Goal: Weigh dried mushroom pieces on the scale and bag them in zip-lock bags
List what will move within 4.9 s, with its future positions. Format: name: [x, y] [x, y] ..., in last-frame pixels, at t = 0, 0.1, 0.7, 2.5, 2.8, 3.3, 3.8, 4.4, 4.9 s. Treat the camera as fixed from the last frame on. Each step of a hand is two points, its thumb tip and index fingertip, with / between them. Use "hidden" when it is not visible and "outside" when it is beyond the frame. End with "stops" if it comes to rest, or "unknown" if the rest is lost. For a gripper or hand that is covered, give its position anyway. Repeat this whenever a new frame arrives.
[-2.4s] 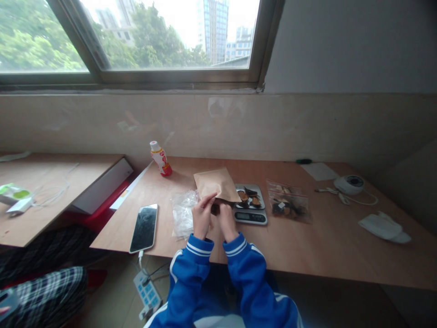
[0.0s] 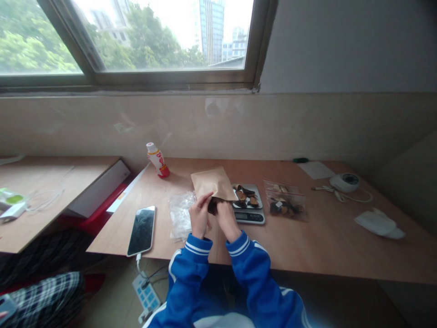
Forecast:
brown kraft paper pouch: [212, 184] [212, 184] [211, 184] [212, 183] [211, 179] [209, 174] stops
clear zip-lock bag: hidden hidden hidden hidden hidden hidden [191, 217] [212, 205] [215, 207]
left hand: [209, 198]/[213, 193] [209, 197]/[213, 192] [207, 195]/[210, 191] [210, 201]/[214, 196] [207, 192]/[210, 189] [203, 212]/[203, 206] [195, 220]/[196, 217] [216, 211]/[217, 208] [216, 202]/[217, 202]
right hand: [215, 206]/[211, 203] [216, 208]/[212, 204] [255, 184]/[255, 185] unknown

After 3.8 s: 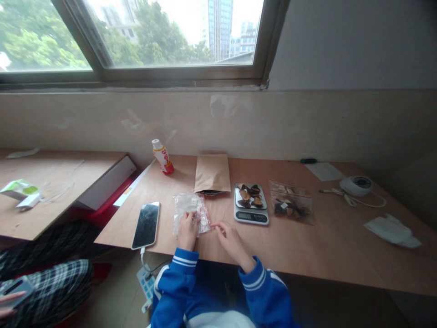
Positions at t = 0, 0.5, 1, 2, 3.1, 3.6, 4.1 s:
clear zip-lock bag: [194, 214] [215, 204] [218, 206] [221, 210] [223, 210] [224, 213] hidden
handful of dried mushroom pieces: [250, 196] [250, 196] [247, 195] [250, 194] [233, 201] [224, 215] hidden
left hand: [197, 218]/[199, 215] [219, 210]/[220, 206] [219, 200]/[219, 201] [218, 202]/[219, 198] [216, 204]/[216, 202] [214, 206]/[214, 203] unknown
right hand: [217, 227]/[210, 227] [227, 211]/[225, 211] [242, 202]/[252, 189] [256, 195]/[253, 194] [230, 206]/[223, 193] [237, 193]/[236, 184] [241, 189]/[238, 189]

